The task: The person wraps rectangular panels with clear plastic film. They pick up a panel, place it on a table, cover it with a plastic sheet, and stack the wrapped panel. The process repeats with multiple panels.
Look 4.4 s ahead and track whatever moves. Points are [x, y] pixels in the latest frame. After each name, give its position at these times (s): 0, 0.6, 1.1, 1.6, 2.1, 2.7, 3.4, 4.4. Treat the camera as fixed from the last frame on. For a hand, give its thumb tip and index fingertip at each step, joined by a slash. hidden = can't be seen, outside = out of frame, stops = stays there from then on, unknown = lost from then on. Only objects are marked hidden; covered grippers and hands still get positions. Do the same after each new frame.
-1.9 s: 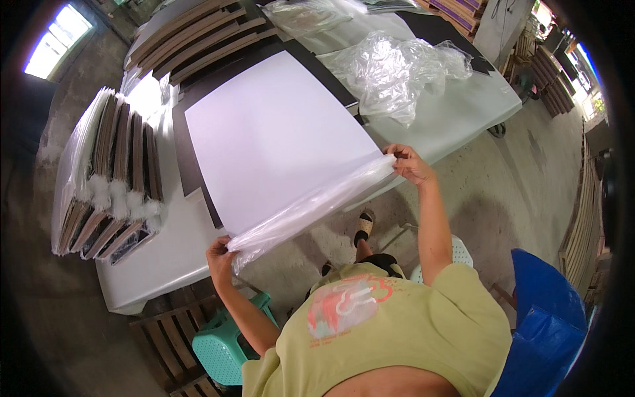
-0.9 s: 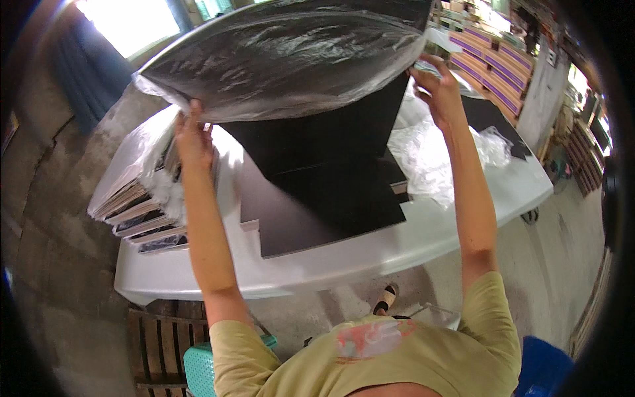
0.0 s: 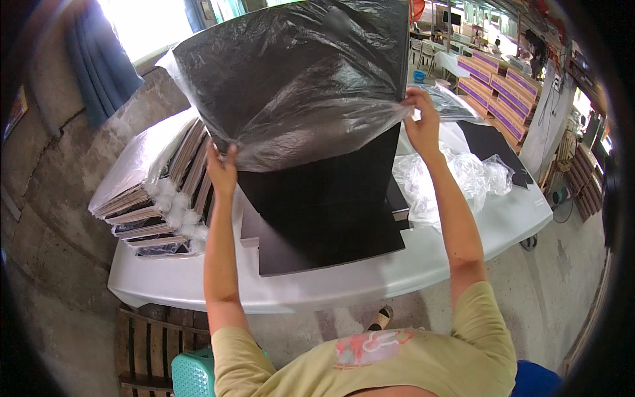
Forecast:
black and white panel: [308, 124] [332, 170] [344, 242] [342, 242] [331, 267] [324, 262] [288, 194] [147, 160]
clear plastic bag: [298, 84] [323, 96] [339, 193] [338, 214] [331, 267] [325, 262] [289, 194] [147, 160]
left hand: [233, 145]/[211, 135] [245, 171]/[228, 151] [289, 240]/[271, 213] [265, 281]/[269, 274] [270, 352]/[274, 349] [249, 337]/[259, 329] [193, 287]/[194, 282] [91, 200]/[91, 205]
right hand: [405, 110]/[406, 100] [421, 117]/[430, 95] [425, 212]/[422, 205] [431, 269]/[429, 259] [427, 323]/[426, 318] [430, 310]/[418, 306] [364, 293]/[363, 279] [148, 178]/[166, 176]

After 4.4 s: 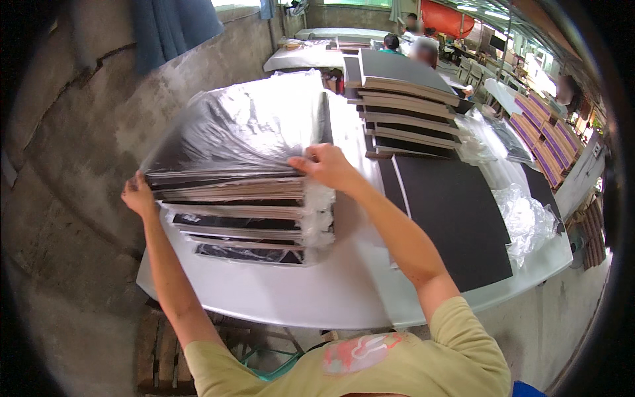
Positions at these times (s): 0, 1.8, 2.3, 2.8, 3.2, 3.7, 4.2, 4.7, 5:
clear plastic bag: hidden hidden hidden hidden hidden [513, 237] [551, 212] [553, 215] [545, 220]
pile of crumpled plastic bags: [524, 218] [524, 218] [524, 218] [524, 218] [524, 218] [524, 218] [524, 218] [528, 233] [500, 236]

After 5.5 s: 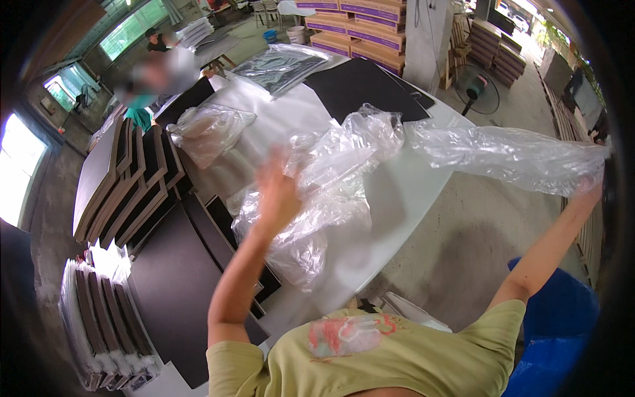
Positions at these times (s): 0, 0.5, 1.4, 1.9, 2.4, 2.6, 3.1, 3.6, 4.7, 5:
clear plastic bag: [511, 157] [484, 247] outside outside outside outside outside outside outside [247, 378]
left hand: [308, 196]/[306, 160] [431, 303]/[443, 265] outside outside outside outside outside outside outside outside/[194, 389]
right hand: [589, 144]/[584, 137] [446, 262]/[441, 263] outside outside outside [222, 386]/[224, 388] [309, 332]/[305, 327] outside/[304, 390] [328, 371]/[323, 357] [304, 346]/[296, 331]

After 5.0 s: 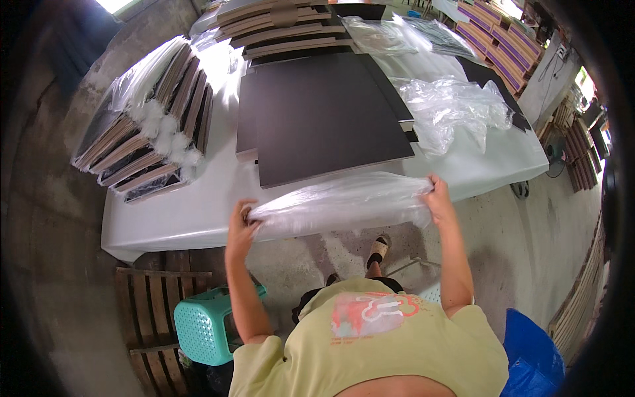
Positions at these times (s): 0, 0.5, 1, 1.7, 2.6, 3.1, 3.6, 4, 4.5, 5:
black and white panel: [327, 114] [323, 113] [326, 118] [328, 146] [327, 152] [313, 30] [321, 47] [338, 172] [336, 191] [347, 193]
clear plastic bag: [342, 203] [333, 181] [342, 184] [342, 230] [329, 176] outside outside [320, 105] [333, 163] [347, 183]
left hand: [259, 221]/[250, 199] [258, 184]/[256, 177] [273, 195]/[261, 184] [263, 238]/[261, 236] [197, 173]/[196, 160] [228, 63]/[220, 60] [237, 55]/[189, 39] [249, 177]/[247, 167] [249, 224]/[243, 211] [250, 271]/[245, 255]
right hand: [419, 193]/[420, 176] [412, 170]/[410, 148] [412, 151]/[422, 142] [420, 194]/[427, 183] [443, 130]/[442, 109] [404, 35]/[420, 18] outside [421, 136]/[421, 125] [437, 232]/[436, 213] [443, 256]/[442, 249]

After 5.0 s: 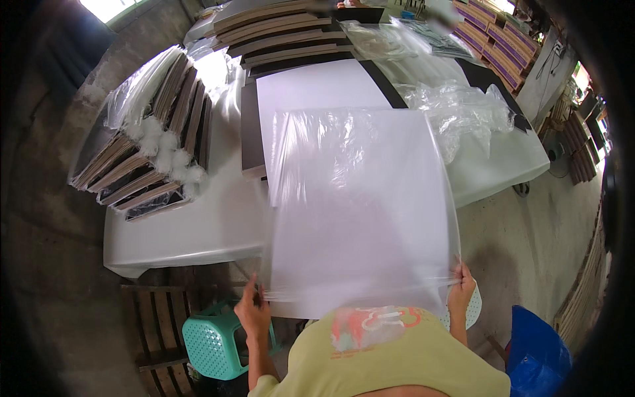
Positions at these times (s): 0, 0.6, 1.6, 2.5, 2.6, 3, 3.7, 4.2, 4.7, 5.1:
black and white panel: [359, 208] [327, 164] [117, 120] [122, 112] stops
clear plastic bag: [359, 198] [327, 164] [117, 120] [123, 112] stops
clear plastic bag: hidden hidden hidden hidden hidden hidden [449, 56] [483, 69] [476, 168] [475, 179]
left hand: [264, 291]/[258, 275] [246, 258]/[245, 242] [71, 187]/[70, 188] [66, 212]/[67, 206] [67, 212]/[67, 209] [83, 199]/[81, 201] [191, 132]/[184, 127] [472, 115]/[462, 54] [453, 216]/[447, 178] [456, 203]/[456, 179]
right hand: [454, 267]/[453, 260] [434, 224]/[434, 216] [140, 116]/[136, 110] [122, 156]/[118, 141] [125, 159]/[118, 145] [317, 125]/[314, 118] [468, 41]/[467, 41] [510, 89]/[507, 85] [453, 192]/[453, 183] [481, 199]/[483, 185]

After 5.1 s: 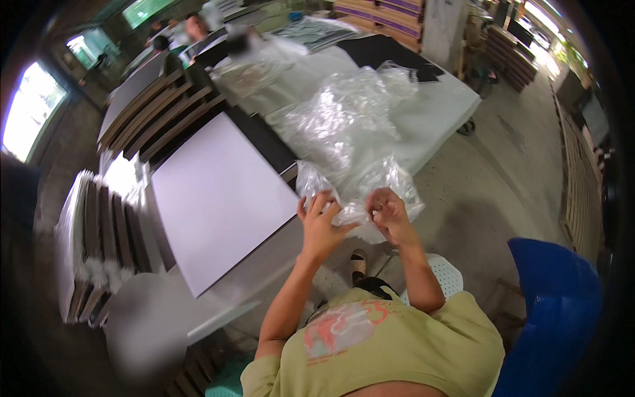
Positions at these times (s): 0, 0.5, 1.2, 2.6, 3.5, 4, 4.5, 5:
clear plastic bag: [362, 194] [386, 222] [318, 288] [236, 339] [254, 338] [230, 353] [225, 333] [280, 279]
left hand: [354, 225]/[340, 203] [382, 232]/[373, 224] [286, 301]/[281, 286] [277, 305]/[263, 291] [184, 377]/[187, 358] [182, 340]/[182, 326] [166, 353]/[158, 336] [227, 328]/[216, 311]
right hand: [374, 216]/[372, 197] [426, 206]/[429, 206] [351, 230]/[353, 218] [265, 292]/[272, 291] [331, 214]/[331, 221] [308, 310]/[300, 305] [305, 313]/[283, 300] [366, 224]/[329, 203]

